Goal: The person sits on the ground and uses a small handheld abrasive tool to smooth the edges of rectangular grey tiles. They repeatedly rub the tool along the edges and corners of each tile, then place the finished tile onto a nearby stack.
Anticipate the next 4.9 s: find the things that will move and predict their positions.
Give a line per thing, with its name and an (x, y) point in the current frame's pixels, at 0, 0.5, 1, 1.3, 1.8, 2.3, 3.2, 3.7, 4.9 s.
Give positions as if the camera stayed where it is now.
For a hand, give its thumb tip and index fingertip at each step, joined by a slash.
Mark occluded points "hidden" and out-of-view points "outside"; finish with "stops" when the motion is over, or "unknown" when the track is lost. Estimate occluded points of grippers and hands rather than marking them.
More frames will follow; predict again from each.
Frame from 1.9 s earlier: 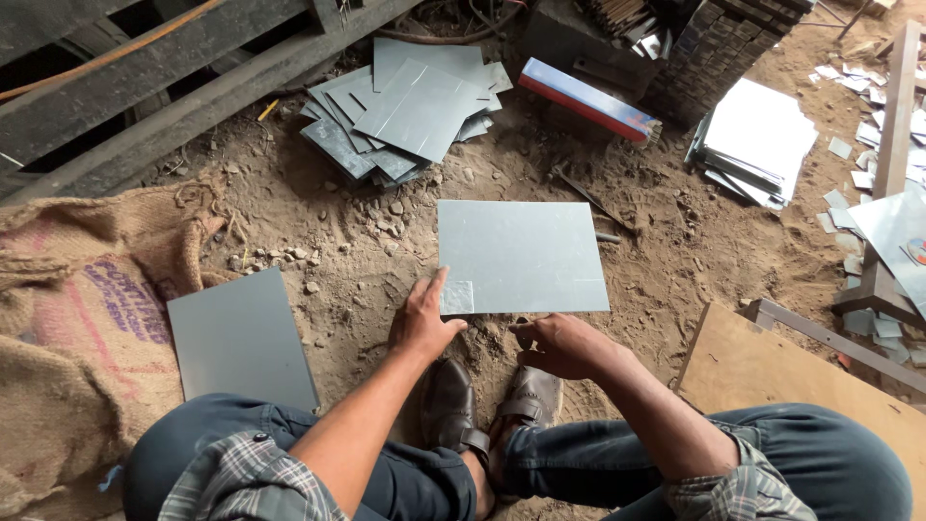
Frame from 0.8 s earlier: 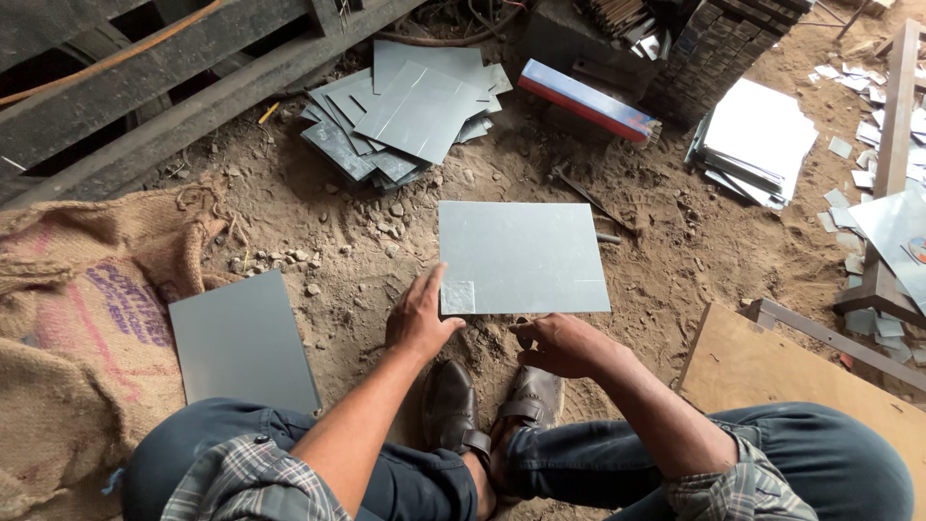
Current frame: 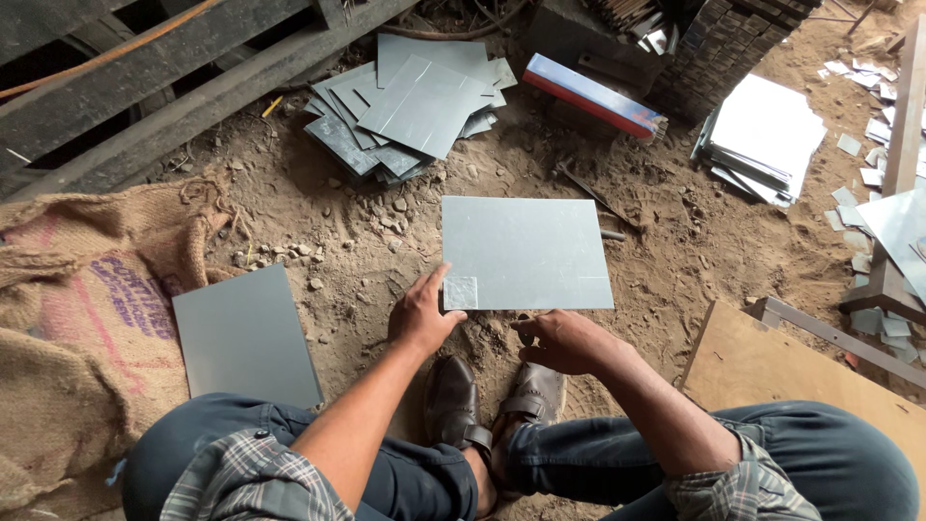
left hand: (461, 316)/(440, 263) (461, 317)/(447, 273) (461, 318)/(446, 271) (461, 317)/(447, 273) (461, 317)/(448, 275) (461, 318)/(449, 274) (456, 313)/(443, 303) (452, 313)/(444, 301) (468, 326)/(453, 268)

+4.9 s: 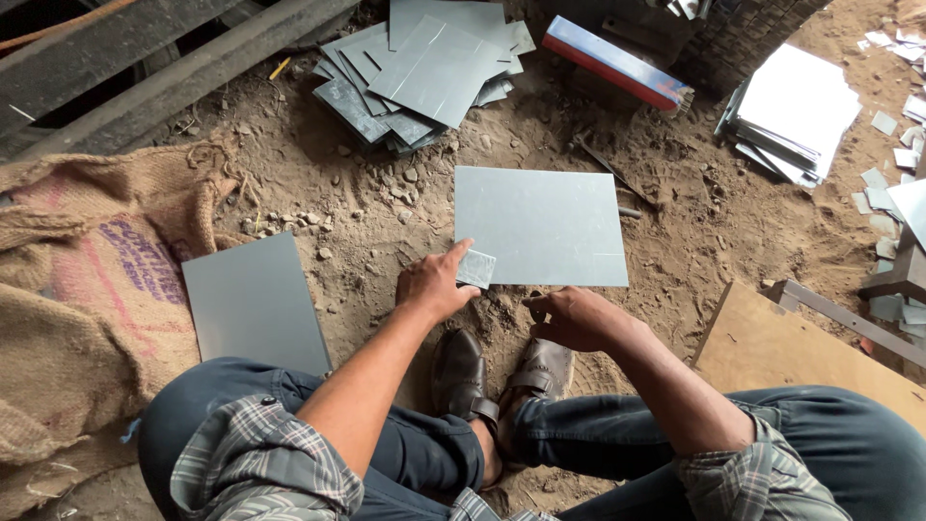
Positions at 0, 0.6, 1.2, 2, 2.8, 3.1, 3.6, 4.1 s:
small dark abrasive disc: (538, 310) (539, 311) (539, 310) (539, 311) (538, 312) (539, 313) (539, 312) (587, 263)
left hand: (480, 298)/(466, 239) (476, 292)/(459, 252) (471, 293)/(456, 247) (465, 286)/(451, 286) (470, 299)/(456, 240) (469, 296)/(461, 252) (468, 295)/(462, 253) (474, 296)/(457, 237)
right hand: (532, 330)/(525, 306) (532, 331)/(527, 306) (532, 331)/(526, 306) (531, 330)/(526, 307) (534, 330)/(527, 309) (532, 332)/(530, 316) (531, 332)/(527, 311) (575, 285)/(571, 259)

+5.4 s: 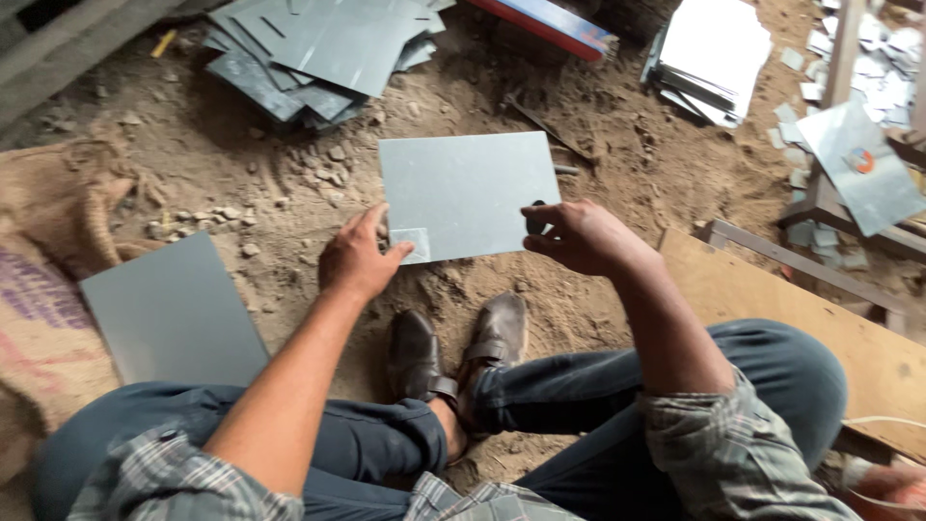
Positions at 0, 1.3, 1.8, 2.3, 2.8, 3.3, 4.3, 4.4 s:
large rectangular grey metal sheet: (470, 197) (470, 197) (453, 194) (433, 187) (436, 191) stops
small dark abrasive disc: (537, 219) (533, 228) (494, 234) (445, 234) (438, 233) (440, 269) (434, 232) (435, 230)
left hand: (411, 249)/(383, 204) (371, 276)/(371, 251) (401, 228)/(405, 240) (409, 238)/(412, 245) (411, 244)/(420, 249) stops
right hand: (526, 241)/(522, 212) (522, 250)/(519, 221) (485, 239)/(482, 221) (438, 238)/(447, 236) (434, 231)/(446, 241) (432, 269)/(447, 288) (428, 231)/(444, 244) (429, 233)/(444, 243)

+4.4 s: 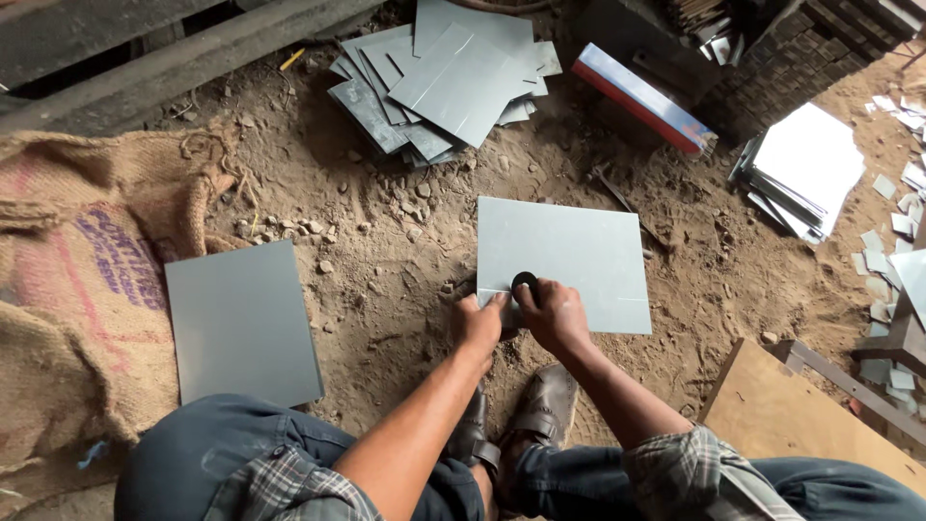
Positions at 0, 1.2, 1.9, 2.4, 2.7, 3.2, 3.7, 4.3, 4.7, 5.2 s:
small dark abrasive disc: (525, 288) (532, 296) (525, 285) (506, 281) (505, 277) (507, 279) (482, 286) (501, 278) (509, 280) (543, 275)
left hand: (501, 294)/(503, 298) (502, 295)/(506, 301) (502, 299)/(504, 299) (501, 301)/(503, 292) (496, 305)/(501, 287) (497, 300)/(502, 286) (491, 296)/(496, 289) (484, 302)/(482, 287) (488, 297)/(490, 289) (497, 290)/(495, 292)
right hand: (520, 291)/(531, 301) (528, 296)/(539, 316) (521, 291)/(533, 298) (504, 282)/(511, 278) (503, 284)/(500, 279) (501, 285)/(494, 280) (485, 286)/(480, 282) (499, 286)/(490, 283) (498, 284)/(494, 279) (540, 278)/(540, 278)

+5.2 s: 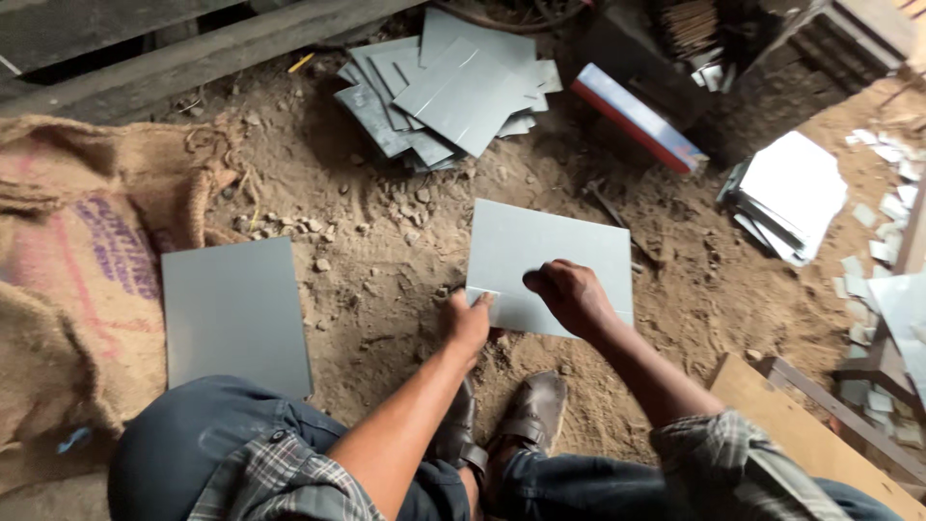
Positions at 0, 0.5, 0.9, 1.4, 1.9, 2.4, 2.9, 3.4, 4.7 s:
large rectangular grey metal sheet: (550, 271) (570, 274) (574, 274) (580, 279) (582, 287) (580, 281) (579, 267) (619, 353) (683, 435)
small square metal piece: (482, 304) (499, 306) (505, 309) (503, 315) (499, 337) (495, 288) (500, 297) (561, 331) (683, 341)
small dark abrasive disc: (535, 281) (531, 297) (534, 419) (562, 401) (585, 385) (593, 354) (600, 352) hidden hidden
left hand: (490, 294)/(488, 297) (506, 296)/(504, 302) (514, 297)/(510, 297) (523, 320)/(498, 309) (516, 337)/(506, 333) (506, 290)/(487, 281) (510, 292)/(488, 260) (581, 320)/(550, 306) (688, 351)/(656, 314)
right hand: (532, 284)/(533, 284) (526, 298)/(532, 312) (535, 438)/(537, 435) (552, 427)/(556, 423) (582, 383)/(575, 380) (593, 349)/(581, 347) (598, 350)/(585, 345) (638, 475)/(641, 465) (594, 396)/(592, 390)

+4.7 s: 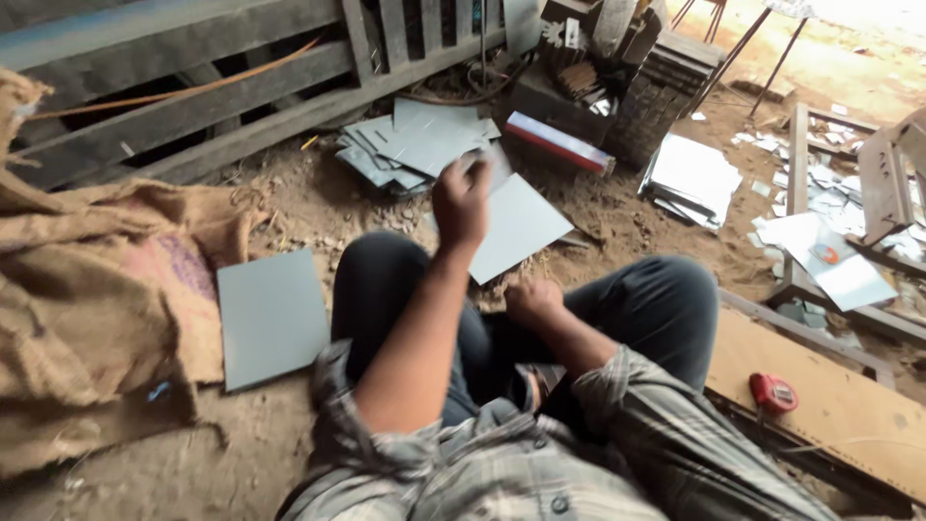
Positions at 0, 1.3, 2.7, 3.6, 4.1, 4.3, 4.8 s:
large rectangular grey metal sheet: (514, 227) (478, 214) (477, 215) (473, 209) (477, 213) (480, 214) (472, 212)
small square metal piece: (489, 166) (438, 267) (431, 267) (447, 266) (458, 270) stops
small dark abrasive disc: hidden (522, 288) (543, 277) (536, 281) (530, 304) (530, 302) (524, 295)
left hand: (484, 161)/(478, 162) (439, 255)/(430, 263) (436, 268)/(431, 263) (440, 263)/(431, 265) (450, 267)/(442, 269) stops
right hand: (512, 293)/(513, 295) (526, 284)/(529, 273) (548, 275)/(545, 271) (537, 278)/(536, 267) (532, 298)/(535, 293) (532, 298)/(540, 288) (525, 293)/(531, 282)

